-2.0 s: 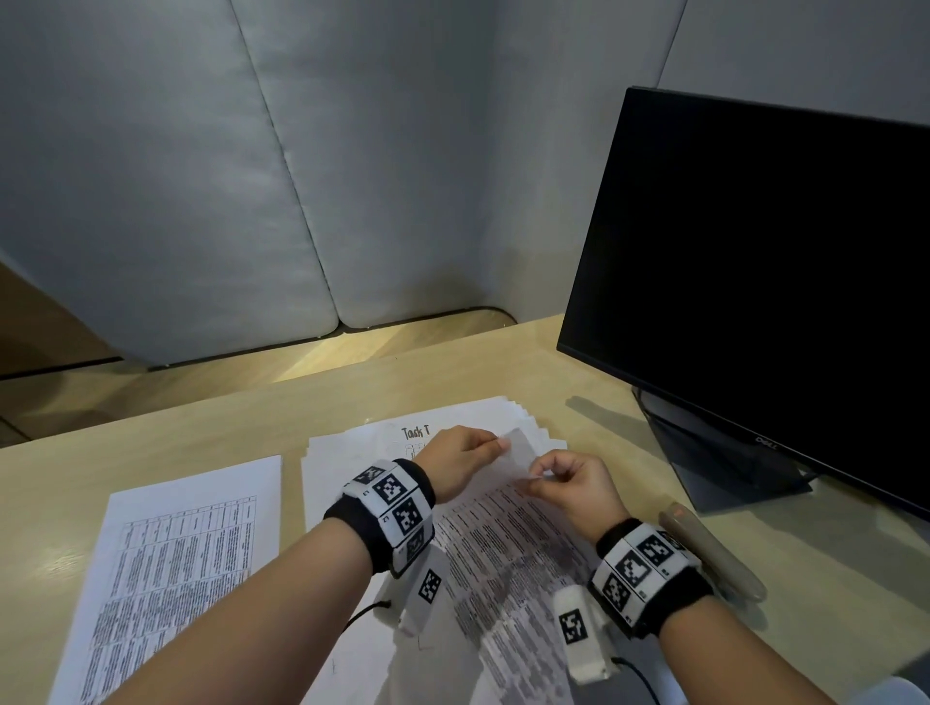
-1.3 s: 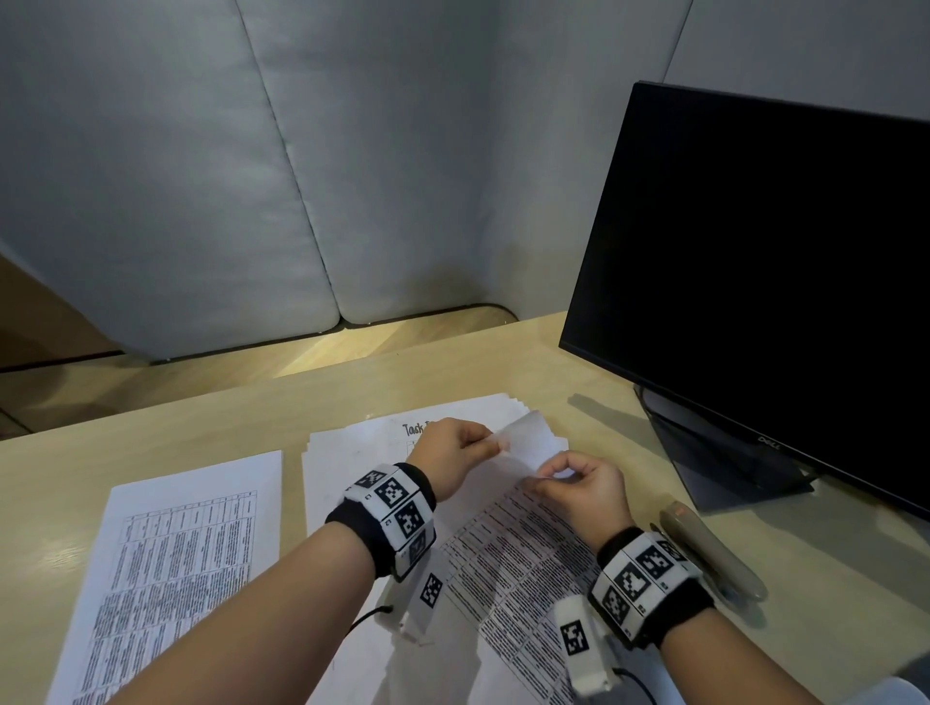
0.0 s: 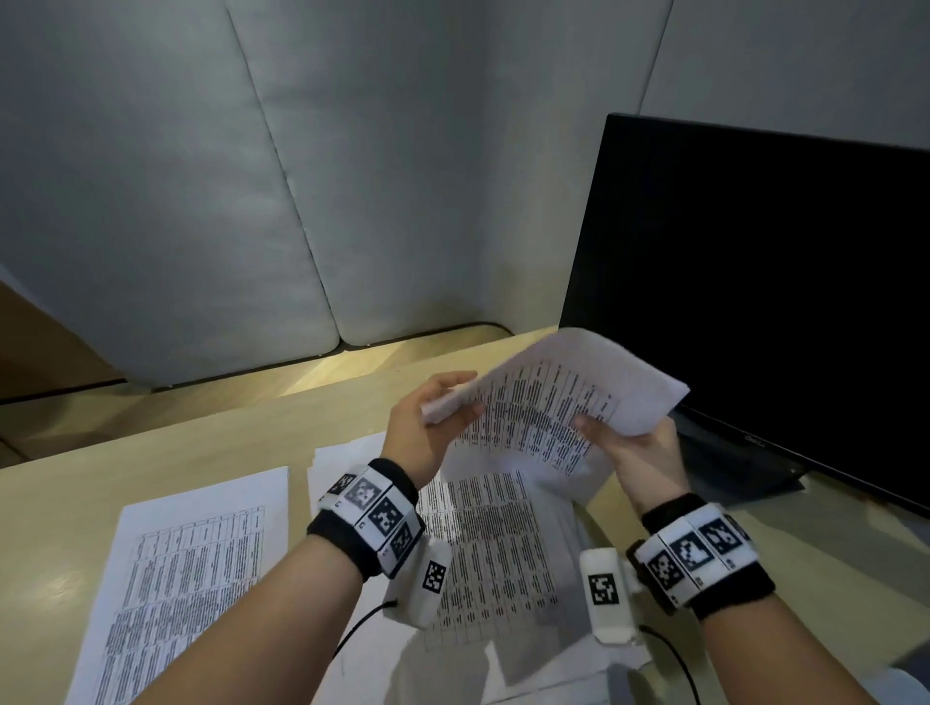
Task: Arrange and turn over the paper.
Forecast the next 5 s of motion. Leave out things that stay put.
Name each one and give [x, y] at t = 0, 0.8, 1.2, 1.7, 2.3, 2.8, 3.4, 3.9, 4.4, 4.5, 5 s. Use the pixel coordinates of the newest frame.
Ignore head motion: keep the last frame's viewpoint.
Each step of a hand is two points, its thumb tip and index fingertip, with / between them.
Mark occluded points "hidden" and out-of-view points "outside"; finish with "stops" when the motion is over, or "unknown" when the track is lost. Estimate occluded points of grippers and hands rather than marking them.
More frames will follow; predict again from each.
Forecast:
printed paper set with table: [541, 410] [547, 422] [542, 454] [525, 511] [528, 514] [538, 517] [524, 539] [493, 534] [236, 583] [216, 605] [218, 607]
beige stapler: hidden hidden hidden [690, 548] [601, 345] [543, 387] [659, 485] [659, 540] stops
left hand: [482, 404]/[474, 377] [478, 393]/[486, 390] [480, 403]/[486, 407] [477, 463]/[480, 473] [495, 489]/[510, 495] [509, 518]/[519, 513] [470, 500]/[470, 505] [440, 500]/[437, 509] [190, 551]/[159, 574] [165, 581]/[130, 593] [167, 584]/[119, 573]
right hand: [572, 420]/[588, 393] [603, 416]/[617, 401] [597, 397]/[601, 396] [677, 536]/[684, 525] [585, 316]/[599, 317] [539, 343]/[533, 367] [641, 465]/[681, 463] [573, 478]/[592, 465] [309, 551]/[310, 502] [294, 565]/[296, 508] [291, 587]/[310, 520]

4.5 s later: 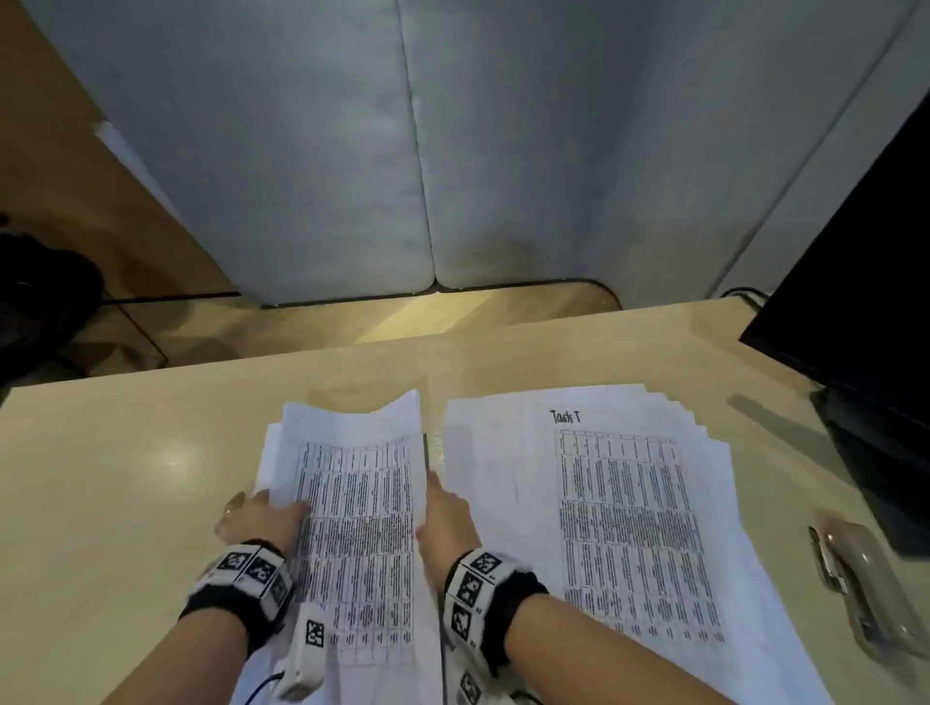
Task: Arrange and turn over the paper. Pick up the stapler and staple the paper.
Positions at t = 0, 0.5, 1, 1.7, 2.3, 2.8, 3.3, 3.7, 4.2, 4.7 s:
paper set headed "Task T": [632, 531] [632, 531] [625, 526] [648, 530] [675, 504] [754, 547] [750, 566] [744, 571] [745, 565] [752, 565]
beige stapler: [872, 587] [872, 587] [872, 587] [872, 587] [872, 587] [872, 587] [837, 524] [704, 497] [701, 480] [729, 480]
left hand: [306, 501]/[274, 504] [307, 504]/[266, 484] [442, 463]/[431, 428] [555, 450]/[550, 443] [555, 438]/[550, 433] [621, 419]/[623, 417] [631, 431]/[641, 438] [644, 434]/[650, 447] [651, 444]/[665, 449] [660, 442]/[664, 457]
right hand: [433, 516]/[433, 458] [424, 534]/[443, 471] [569, 479]/[604, 463] [712, 498]/[715, 476] [712, 442]/[709, 422] [814, 488]/[816, 471] [812, 524]/[838, 517] [660, 480]/[678, 470] [656, 455]/[674, 456] [680, 447]/[689, 454]

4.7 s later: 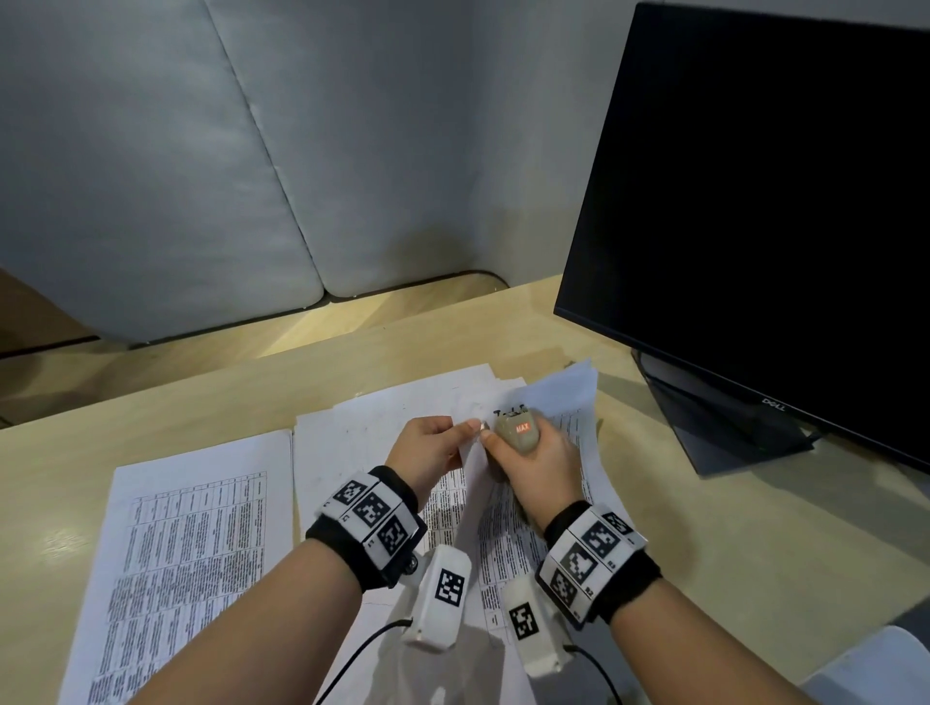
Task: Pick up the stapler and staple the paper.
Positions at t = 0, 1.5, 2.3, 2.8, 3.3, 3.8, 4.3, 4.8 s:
paper set headed "Task T": [516, 523] [517, 538] [530, 555] [535, 551] [540, 546] [546, 541] [527, 527] [513, 520]
beige stapler: [516, 448] [525, 462] outside [833, 626] [744, 557] [671, 500] hidden hidden
left hand: [476, 423]/[480, 436] [476, 443]/[464, 463] [442, 444]/[431, 466] unknown
right hand: [479, 425]/[501, 429] [488, 448]/[516, 458] [902, 650]/[890, 693] unknown

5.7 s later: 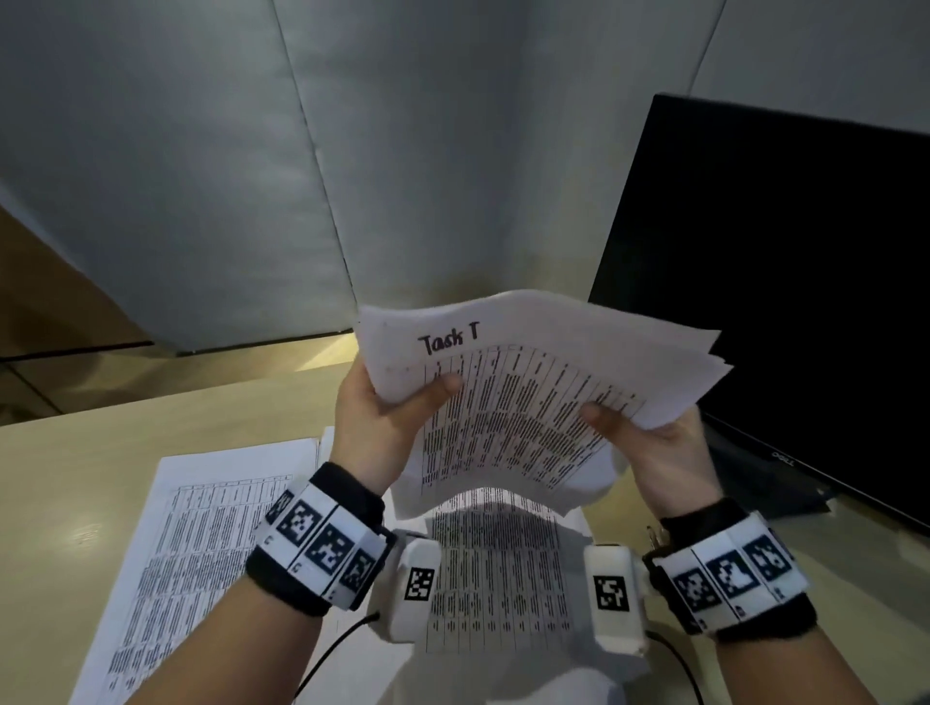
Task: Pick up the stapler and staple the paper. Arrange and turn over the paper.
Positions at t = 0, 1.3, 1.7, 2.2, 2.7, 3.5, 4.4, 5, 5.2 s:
paper set headed "Task T": [520, 414] [535, 429] [540, 429] [544, 427] [562, 452] [581, 473] [462, 478] [218, 576] [214, 566]
beige stapler: hidden hidden [686, 537] [679, 548] [785, 336] [675, 355] [701, 561] stops
left hand: [464, 383]/[428, 342] [478, 426]/[463, 396] [475, 427]/[472, 403] [494, 416]/[494, 402] [514, 436]/[520, 443] [529, 474]/[542, 479] [402, 454]/[404, 450] [159, 579]/[137, 586] [176, 554]/[113, 518]
right hand: [585, 415]/[592, 375] [569, 445]/[596, 400] [563, 500]/[565, 466] [655, 539]/[672, 538] [787, 293]/[792, 291] [674, 296]/[664, 318] [553, 448]/[564, 429] [296, 566]/[298, 546] [383, 510]/[396, 482]

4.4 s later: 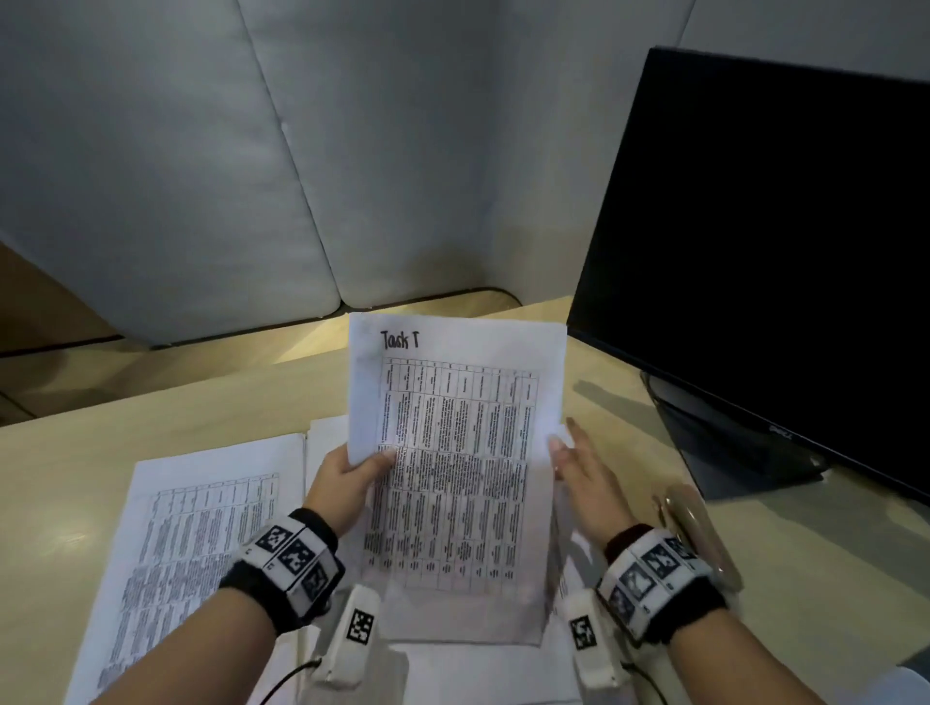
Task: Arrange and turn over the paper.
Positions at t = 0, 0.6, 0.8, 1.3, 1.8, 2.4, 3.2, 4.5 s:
paper set headed "Task T": [456, 472] [204, 585] [198, 576] stops
printed paper set with table: [500, 542] [500, 542] [500, 542] [495, 525] [504, 507] [541, 549] [521, 560] [535, 562]
beige stapler: [699, 535] [699, 535] [699, 535] [699, 535] [699, 535] [685, 525] [538, 481] [536, 488]
left hand: [392, 448]/[394, 443] [143, 589]/[119, 598] [159, 563]/[87, 530] [434, 474]/[405, 456] [451, 436]/[408, 373] [494, 447]/[489, 445] [494, 463]/[489, 465] [505, 478]/[492, 491]
right hand: [550, 435]/[560, 413] [287, 567]/[288, 545] [376, 504]/[388, 474] [529, 472]/[560, 452] [547, 451]/[553, 446] [683, 528]/[700, 537] [509, 485]/[534, 480] [495, 488]/[530, 486]

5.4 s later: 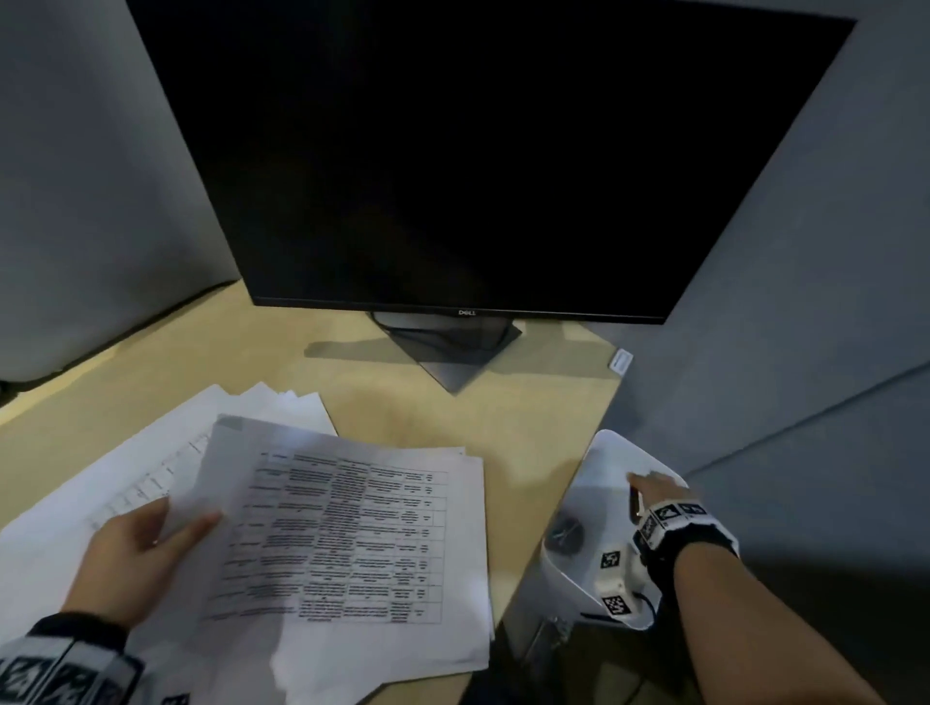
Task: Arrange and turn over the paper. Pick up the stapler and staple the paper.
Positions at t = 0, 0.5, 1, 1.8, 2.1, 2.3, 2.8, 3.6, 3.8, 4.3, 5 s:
printed paper set with table: [334, 541] [327, 543] [336, 528] [283, 551] [267, 534] [243, 463] [220, 384] [263, 391] [272, 393] [263, 397] [289, 392]
beige stapler: [641, 500] [630, 476] [479, 415] [471, 432] [471, 432] hidden hidden hidden hidden [486, 421] [229, 214]
left hand: [224, 513]/[199, 524] [208, 525]/[191, 525] [211, 492]/[217, 493] [194, 488]/[199, 469] [149, 470]/[111, 434] [90, 494]/outside [73, 426]/[33, 385] [167, 425]/[150, 400] [199, 430]/[181, 410] [190, 418]/[195, 430] [247, 426]/[245, 459]
right hand: [629, 488]/[624, 502] [623, 479]/[632, 480] [488, 406]/[485, 408] [260, 445]/[253, 450] [266, 476]/[256, 472] [285, 389]/[277, 373] [304, 350]/[305, 318] [327, 366]/[326, 328] [323, 378]/[326, 342] [474, 411]/[495, 421] [191, 180]/[228, 141]

